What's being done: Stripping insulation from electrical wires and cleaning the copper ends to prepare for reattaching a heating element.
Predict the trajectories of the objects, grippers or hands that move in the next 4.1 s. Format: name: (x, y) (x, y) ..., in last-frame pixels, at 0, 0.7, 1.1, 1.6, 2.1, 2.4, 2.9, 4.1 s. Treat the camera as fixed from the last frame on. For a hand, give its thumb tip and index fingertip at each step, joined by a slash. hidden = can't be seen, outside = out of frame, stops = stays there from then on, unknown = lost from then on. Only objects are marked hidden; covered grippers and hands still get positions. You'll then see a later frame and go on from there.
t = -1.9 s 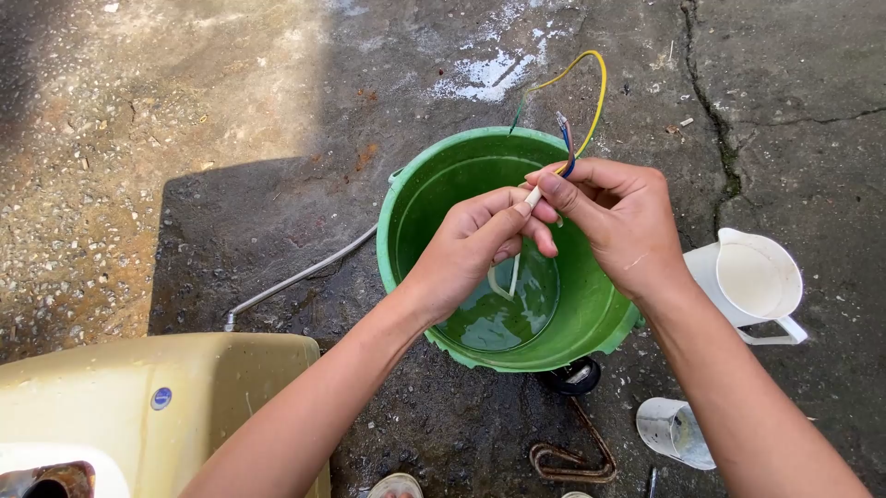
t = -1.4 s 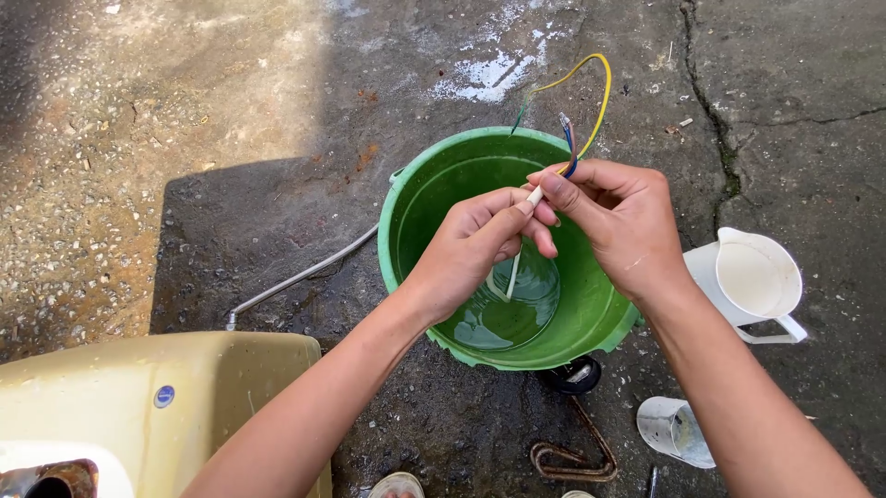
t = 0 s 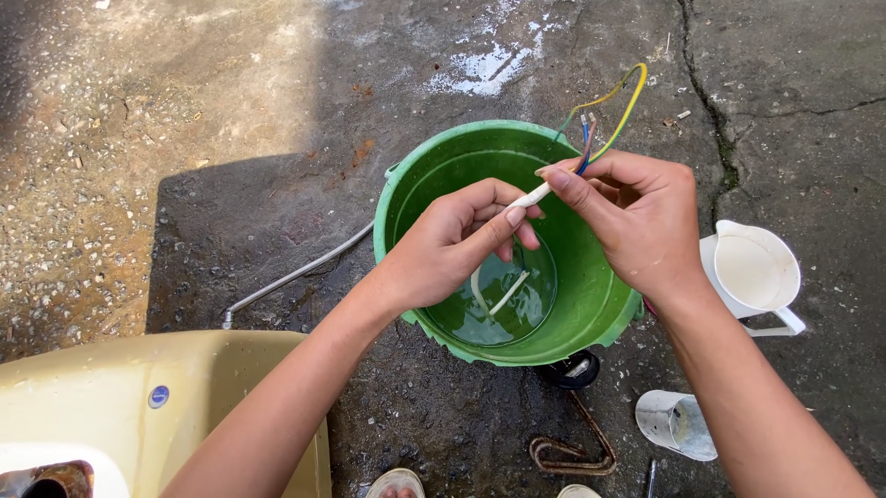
white electrical cable with colored wires: (482, 263) (478, 233) (477, 243) (480, 245) (480, 250) (494, 246) (502, 240) (458, 244)
left hand: (515, 212)/(539, 213) (499, 244)/(513, 244) (501, 252)/(519, 247) (502, 258)/(521, 251) (505, 264)/(524, 257) (505, 253)/(524, 258) (504, 245)/(523, 243) (417, 180)/(437, 128)
right hand: (559, 178)/(558, 187) (543, 227)/(521, 211) (535, 240)/(530, 230) (538, 249)/(533, 240) (539, 257)/(536, 246) (540, 256)/(533, 238) (533, 242)/(530, 232) (507, 236)/(502, 240)

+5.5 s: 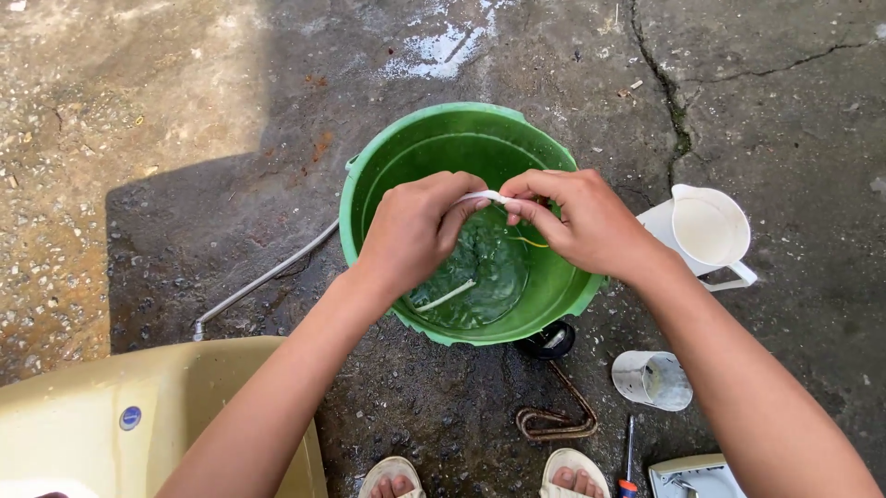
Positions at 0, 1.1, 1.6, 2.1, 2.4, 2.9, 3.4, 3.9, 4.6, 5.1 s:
white electrical cable with colored wires: (473, 196) (460, 217) (491, 206) (398, 294) (394, 296) (394, 296) (396, 296) (398, 294) (409, 326) (399, 336)
left hand: (480, 197)/(482, 196) (481, 215)/(496, 224) (480, 205)/(484, 227) (468, 201)/(471, 233) (464, 204)/(466, 236) (465, 206)/(467, 237) (466, 206)/(467, 236) (466, 204)/(469, 235) (443, 220)/(439, 226) (453, 258)/(444, 262)
right hand: (515, 208)/(502, 208) (513, 195)/(517, 213) (502, 187)/(493, 204) (507, 206)/(488, 202) (503, 213)/(489, 206) (504, 218)/(488, 211) (499, 219)/(487, 210) (501, 216)/(487, 208) (526, 189)/(515, 151) (521, 195)/(505, 174)

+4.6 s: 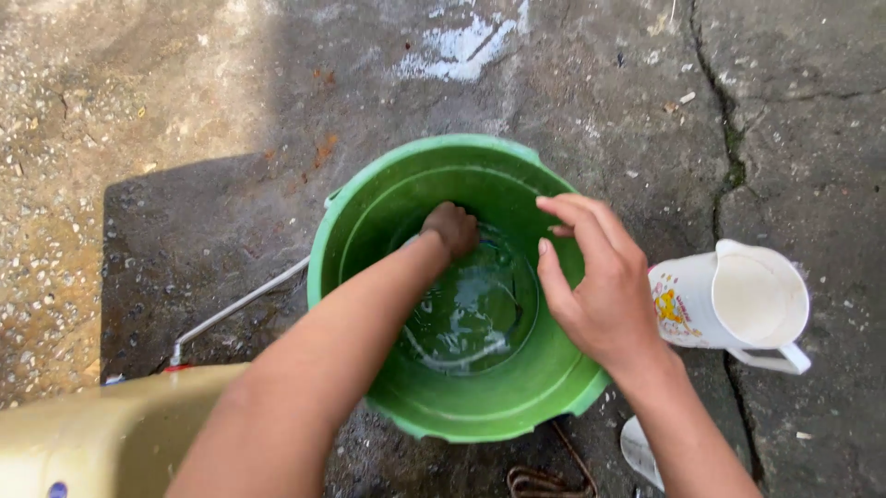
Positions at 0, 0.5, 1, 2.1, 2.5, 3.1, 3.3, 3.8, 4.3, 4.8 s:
white electrical cable with colored wires: (415, 343) (405, 352) (398, 314) (348, 251) (384, 272) (435, 298) (433, 301) (418, 297) (455, 295) (453, 279)
left hand: (460, 233)/(456, 238) (468, 273)/(458, 277) (446, 221)/(434, 244) (124, 104)/(164, 115) (245, 173)/(219, 195) (413, 318)/(439, 305) (429, 320)/(438, 317) (444, 306)/(452, 312) (439, 310)/(471, 317) (439, 294)/(473, 301)
right hand: (547, 242)/(538, 199) (542, 246)/(525, 222) (483, 296)/(494, 246) (468, 341)/(464, 354) (495, 336)/(467, 315) (543, 297)/(506, 283) (544, 300)/(506, 285) (537, 274)/(511, 271) (547, 276)/(521, 270) (541, 263)/(517, 253)

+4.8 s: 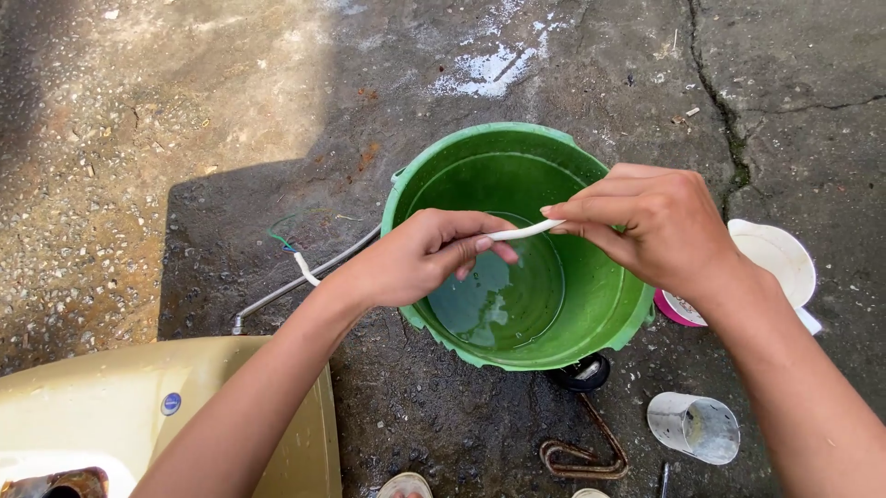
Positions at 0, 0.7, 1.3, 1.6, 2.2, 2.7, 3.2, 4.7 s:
white electrical cable with colored wires: (496, 237) (511, 227) (487, 201) (543, 215) (537, 193) (511, 223) (500, 222) (506, 248)
left hand: (486, 246)/(514, 254) (496, 235)/(521, 245) (500, 200)/(503, 218) (549, 228)/(527, 247) (534, 199)/(528, 221) (538, 182)/(526, 202) (531, 177)/(509, 197) (546, 193)/(522, 198)
right hand: (571, 224)/(551, 214) (574, 222)/(559, 202) (634, 135)/(584, 138) (598, 88)/(582, 96) (595, 116)/(563, 130) (569, 104)/(552, 129) (556, 117)/(530, 146) (585, 100)/(561, 125)

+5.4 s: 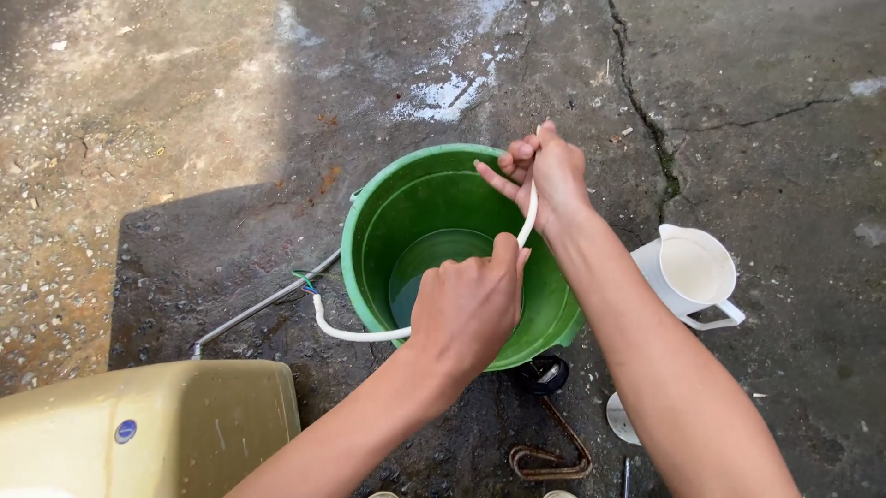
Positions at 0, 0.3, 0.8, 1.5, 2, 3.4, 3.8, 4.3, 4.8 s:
white electrical cable with colored wires: (515, 249) (491, 274) (413, 267) (389, 245) (351, 243) (384, 270) (397, 223) (301, 299) (317, 262)
left hand: (518, 254)/(498, 272) (488, 284)/(464, 302) (391, 279)/(387, 299) (452, 210)/(478, 213) (412, 233)/(428, 236) (447, 243)/(449, 254) (414, 222)/(422, 216) (428, 235)/(438, 228) (446, 242)/(443, 241)
right hand: (557, 123)/(538, 143) (579, 106)/(556, 126) (584, 99)/(557, 110) (551, 164)/(544, 170) (517, 213)/(522, 198) (503, 283)/(499, 284) (518, 212)/(516, 201) (542, 175)/(539, 184) (525, 172)/(539, 180)

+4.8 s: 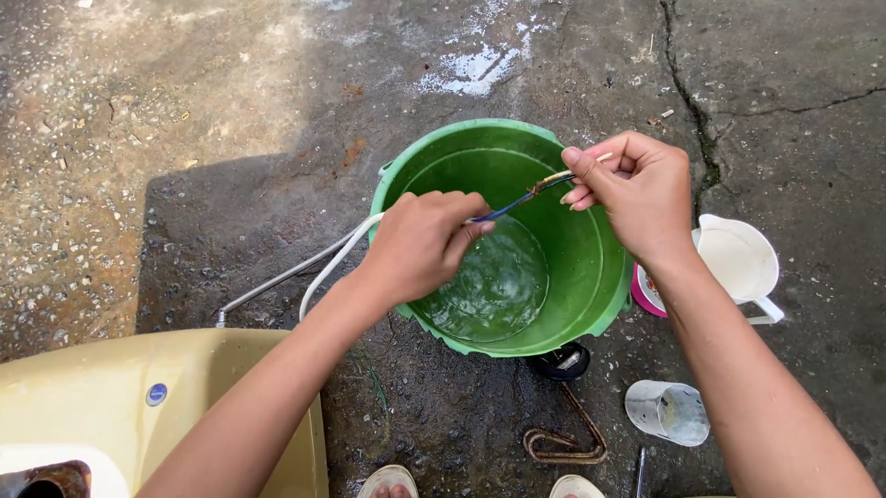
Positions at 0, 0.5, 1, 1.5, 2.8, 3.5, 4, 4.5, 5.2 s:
white electrical cable with colored wires: (353, 238) (400, 269) (378, 344) (488, 225) (387, 342) (389, 348) (389, 349) (398, 354) (389, 360)
left hand: (484, 225)/(480, 224) (494, 183)/(504, 202) (503, 218)/(516, 206) (499, 228)/(508, 211) (499, 224)/(514, 216) (501, 219)/(515, 215) (497, 224)/(514, 213) (484, 242)/(513, 214) (505, 230)/(511, 252)
right hand: (571, 156)/(584, 165) (528, 181)/(505, 172) (548, 181)/(522, 179) (518, 199)/(511, 200) (518, 200)/(512, 199) (516, 199)/(510, 195) (515, 199)/(509, 195) (522, 193)/(518, 196) (522, 198)/(532, 214)

